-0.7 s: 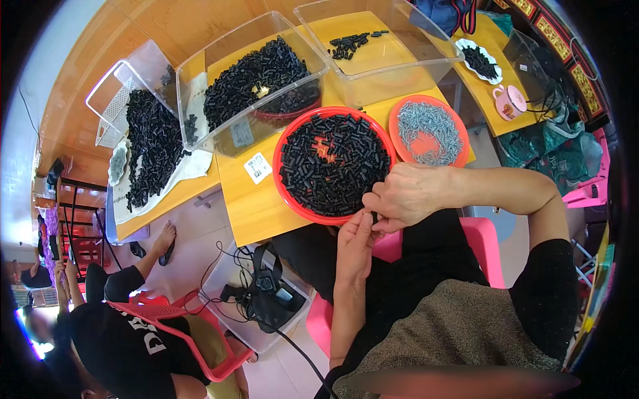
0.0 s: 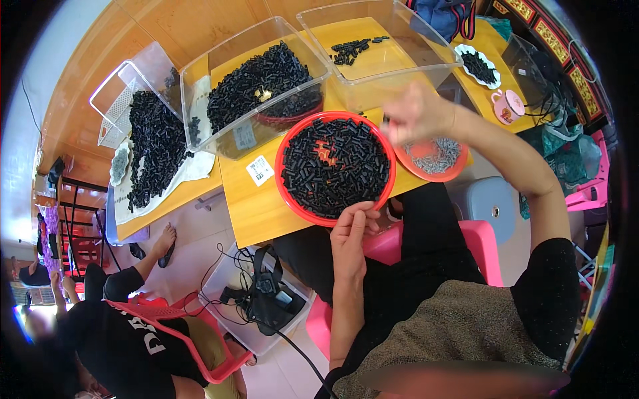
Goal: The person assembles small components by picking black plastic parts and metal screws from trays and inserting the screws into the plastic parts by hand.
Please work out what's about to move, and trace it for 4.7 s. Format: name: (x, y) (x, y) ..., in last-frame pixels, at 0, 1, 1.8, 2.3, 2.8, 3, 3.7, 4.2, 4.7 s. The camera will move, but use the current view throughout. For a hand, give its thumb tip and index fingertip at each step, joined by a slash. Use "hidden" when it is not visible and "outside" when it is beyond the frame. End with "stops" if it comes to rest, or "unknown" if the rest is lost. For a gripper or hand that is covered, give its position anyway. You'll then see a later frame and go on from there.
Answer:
black plastic part with screw: (385, 120) (403, 55) stops
left hand: (360, 212)/(370, 203) (338, 211)/(334, 196) (353, 212)/(353, 201) (346, 213)/(348, 202) (347, 212)/(349, 198) (345, 212)/(346, 201) (347, 212)/(351, 205) (343, 211)/(353, 204) (353, 214)/(358, 207)
right hand: (387, 132)/(404, 120) (335, 187)/(339, 186) (422, 145)/(426, 142) (375, 210)/(373, 203) (371, 208)/(366, 192) (370, 205)/(358, 185) (370, 213)/(355, 190) (370, 216)/(356, 191) (369, 217)/(360, 194)

